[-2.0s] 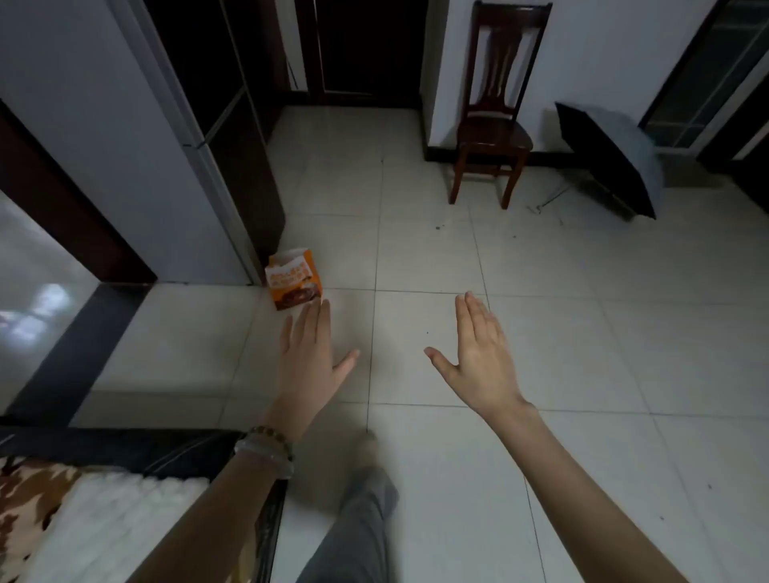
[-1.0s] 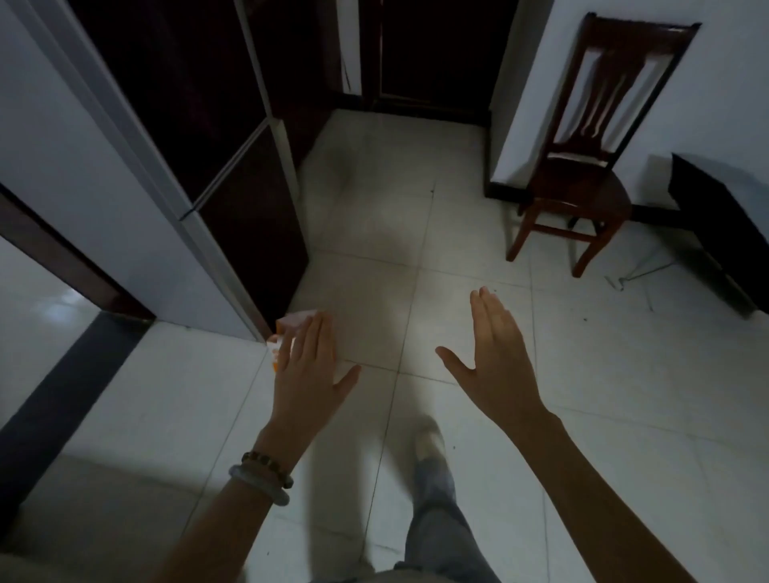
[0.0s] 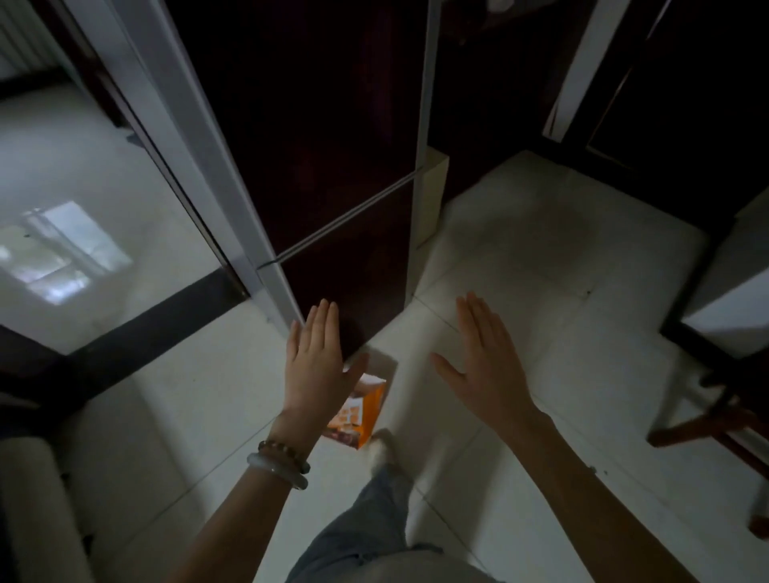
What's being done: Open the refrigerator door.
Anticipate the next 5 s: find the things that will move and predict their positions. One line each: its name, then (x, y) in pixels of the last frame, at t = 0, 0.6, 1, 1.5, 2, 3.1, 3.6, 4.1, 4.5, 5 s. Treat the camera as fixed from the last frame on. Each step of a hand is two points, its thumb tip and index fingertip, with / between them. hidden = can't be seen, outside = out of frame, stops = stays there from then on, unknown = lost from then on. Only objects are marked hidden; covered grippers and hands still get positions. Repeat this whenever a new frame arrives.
dark red upper refrigerator door: (312, 108) (312, 108) (312, 108) (312, 108) outside outside outside outside outside outside
left hand: (366, 354)/(331, 306) (318, 253)/(278, 218) (269, 194)/(207, 165) (168, 42)/outside (189, 57)/(123, 14) (448, 145)/(413, 74) (622, 156)/(631, 81) (675, 143)/(720, 67) (632, 97)/(643, 21) (608, 86)/(639, 9)
right hand: (430, 352)/(461, 301) (349, 240)/(359, 202) (300, 190)/(294, 133) (226, 63)/outside (214, 54)/outside (498, 153)/(506, 56) (649, 141)/(675, 43) (722, 128)/outside (707, 118)/outside (680, 103)/(723, 35)

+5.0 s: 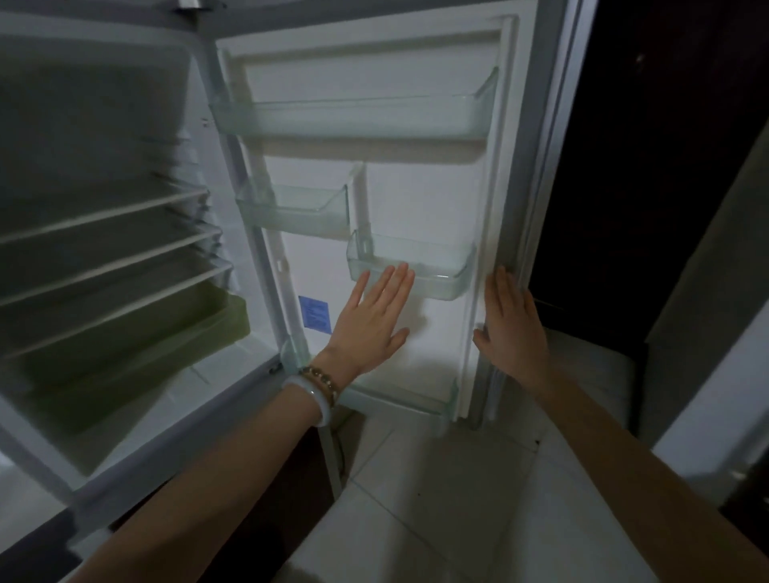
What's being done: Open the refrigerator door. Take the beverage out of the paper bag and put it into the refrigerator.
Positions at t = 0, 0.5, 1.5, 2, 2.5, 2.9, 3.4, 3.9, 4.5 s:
dark red upper refrigerator door: (379, 216) (383, 202) (392, 181) stops
left hand: (404, 329)/(405, 273) (431, 303)/(431, 253) (437, 267)/(436, 224) (419, 263)/(416, 223) (419, 267)/(415, 226) (396, 302)/(387, 262) (252, 484)/(227, 449) outside outside
right hand: (479, 332)/(491, 279) (490, 307)/(499, 261) (472, 267)/(476, 222) (459, 261)/(462, 218) (460, 263)/(465, 221) (435, 295)/(439, 253) (296, 447)/(286, 404) outside/(202, 564) outside

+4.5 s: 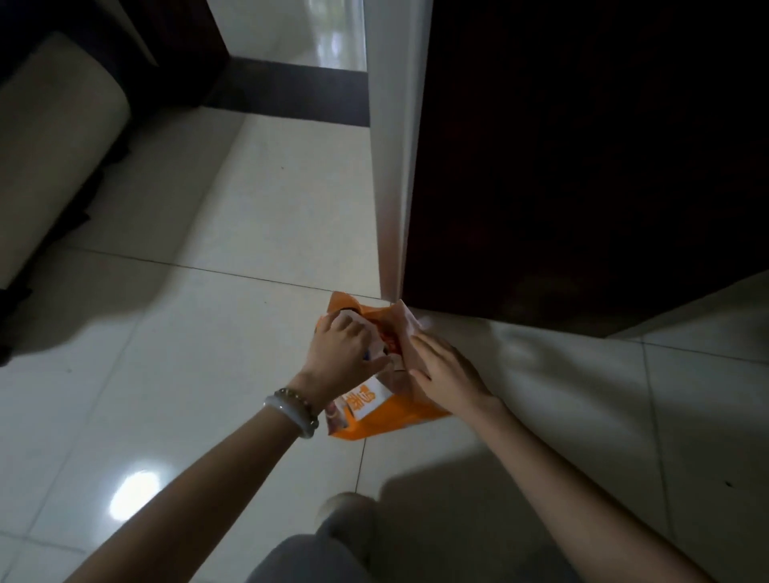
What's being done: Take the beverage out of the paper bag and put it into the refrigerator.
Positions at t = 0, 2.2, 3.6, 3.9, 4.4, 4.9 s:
left hand: (392, 355)/(368, 340) (338, 377)/(372, 348) unknown
right hand: (410, 364)/(410, 328) (376, 386)/(397, 378) unknown

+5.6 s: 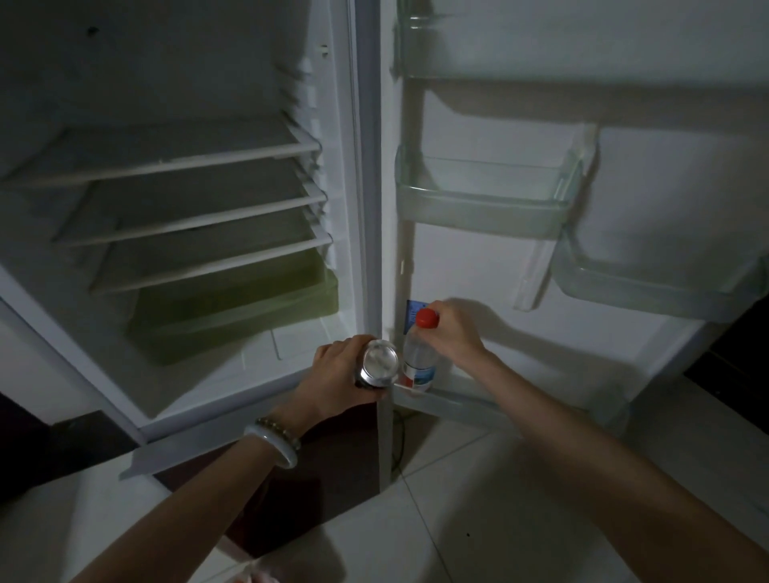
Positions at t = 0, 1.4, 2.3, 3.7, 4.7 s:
Pepsi can: (376, 364) (644, 201) (602, 239) hidden hidden
left hand: (385, 393)/(376, 340) (698, 212)/(662, 155) (650, 233)/(625, 178) outside/(151, 540) outside
right hand: (414, 335)/(423, 331) (650, 379)/(643, 352) (629, 377)/(623, 353) (243, 510)/(242, 461) outside

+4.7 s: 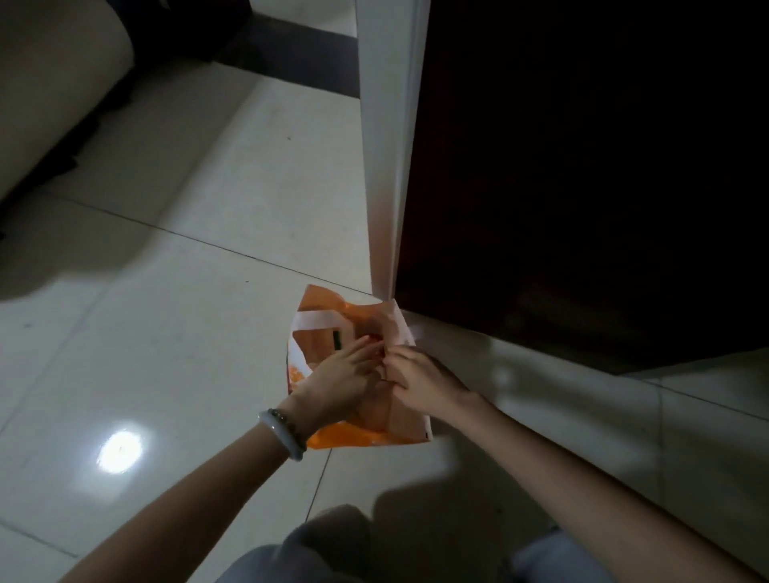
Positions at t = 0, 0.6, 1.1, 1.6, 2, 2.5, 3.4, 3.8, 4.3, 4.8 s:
red-capped water bottle: hidden (370, 374) (366, 367) (363, 360) (374, 345) (489, 266) hidden hidden hidden hidden
white-capped water bottle: hidden (327, 390) (326, 387) (325, 383) (319, 343) (324, 279) hidden hidden hidden hidden
left hand: (368, 392)/(392, 371) (297, 389)/(341, 351) unknown
right hand: (393, 378)/(381, 358) (381, 396)/(363, 383) unknown

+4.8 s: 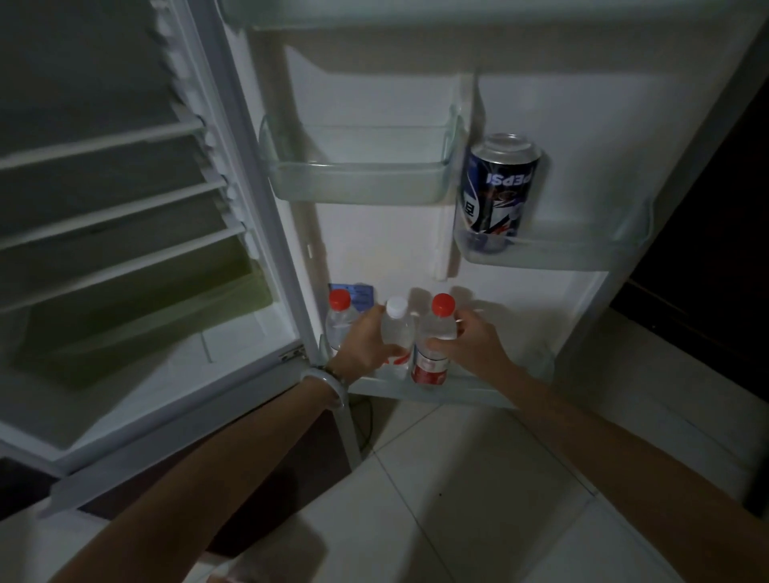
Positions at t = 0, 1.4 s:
red-capped water bottle: (435, 341) (397, 365)
white-capped water bottle: (395, 340) (360, 357)
left hand: (409, 349)/(398, 315) (206, 482)/(186, 434)
right hand: (425, 338)/(440, 324) (239, 453)/(226, 401)

